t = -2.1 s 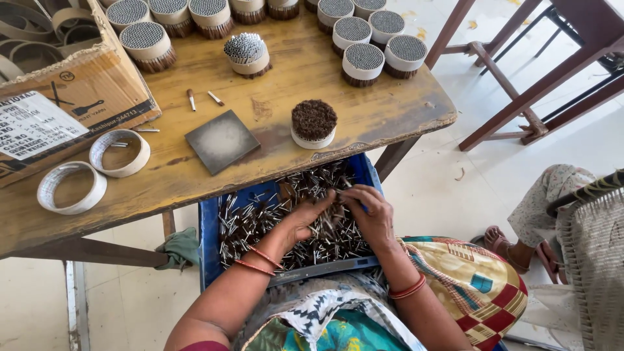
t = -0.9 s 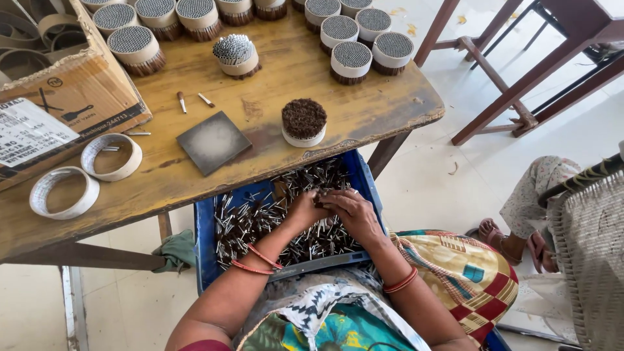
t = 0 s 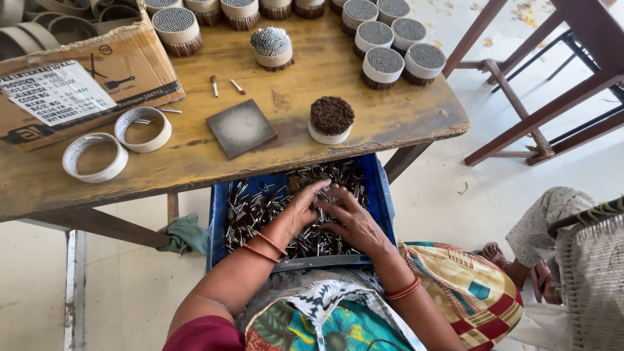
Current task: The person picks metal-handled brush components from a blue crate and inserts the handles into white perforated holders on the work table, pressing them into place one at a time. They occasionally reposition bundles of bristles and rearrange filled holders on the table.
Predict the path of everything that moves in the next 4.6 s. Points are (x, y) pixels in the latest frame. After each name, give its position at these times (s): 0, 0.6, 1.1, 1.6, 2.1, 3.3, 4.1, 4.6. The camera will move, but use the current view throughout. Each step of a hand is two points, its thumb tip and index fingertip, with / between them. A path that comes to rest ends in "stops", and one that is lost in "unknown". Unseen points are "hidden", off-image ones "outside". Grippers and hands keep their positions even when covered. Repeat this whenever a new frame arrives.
bunch of small metal-handled brushes: (323, 200) (342, 192) (342, 203) (337, 196) (333, 197) (334, 190) stops
left hand: (330, 180)/(335, 184) (346, 202)/(346, 191) (346, 189)/(350, 191) (344, 203)/(345, 195) (342, 181)/(346, 183) (342, 190)/(345, 188) (334, 171)/(340, 180) (349, 203)/(350, 192)
right hand: (327, 227)/(320, 200) (343, 204)/(350, 182) (359, 195)/(355, 185) (344, 203)/(339, 191) (346, 197)/(346, 182) (342, 199)/(339, 187) (347, 199)/(344, 190) (330, 213)/(329, 178)

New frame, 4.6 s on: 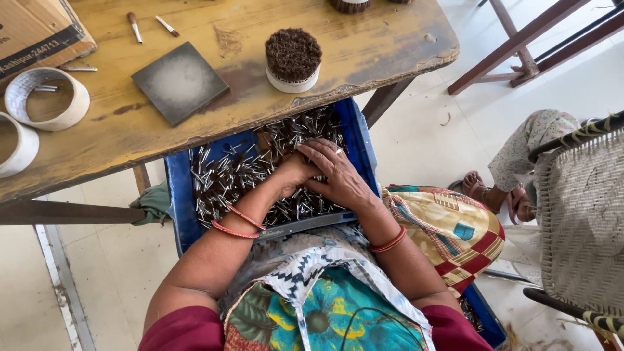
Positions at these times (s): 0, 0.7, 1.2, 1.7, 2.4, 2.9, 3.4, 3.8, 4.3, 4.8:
bunch of small metal-handled brushes: (304, 159) (314, 160) (310, 153) (310, 152) (309, 155) (325, 158) (315, 158) (314, 157) (315, 159) (308, 156)
left hand: (326, 167)/(327, 155) (324, 153)/(326, 146) (317, 156)/(321, 149) (322, 158)/(321, 149) (323, 169)/(326, 151) (334, 172)/(329, 125) (327, 153)/(328, 142) (327, 157)/(330, 152) (328, 158)/(332, 151) (321, 155)/(319, 148)
right hand: (305, 184)/(300, 144) (326, 159)/(328, 138) (315, 171)/(310, 154) (323, 159)/(325, 148) (309, 181)/(307, 144) (331, 147)/(327, 143) (339, 149)/(336, 140) (312, 172)/(327, 123) (338, 146)/(335, 147) (325, 157)/(328, 150)

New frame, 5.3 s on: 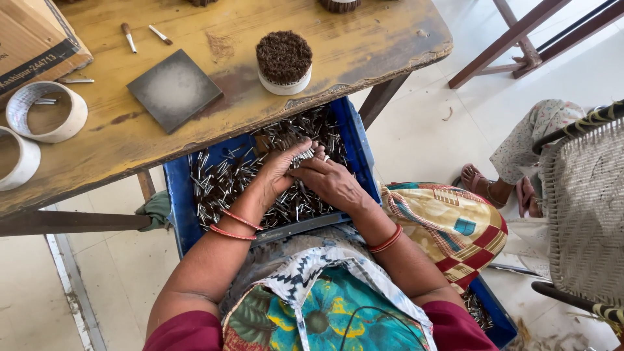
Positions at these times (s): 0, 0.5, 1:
left hand: (305, 141)/(311, 142) (310, 148)/(313, 145) (318, 163)/(319, 151)
right hand: (304, 180)/(294, 169) (303, 179)/(304, 145) (318, 162)/(315, 147)

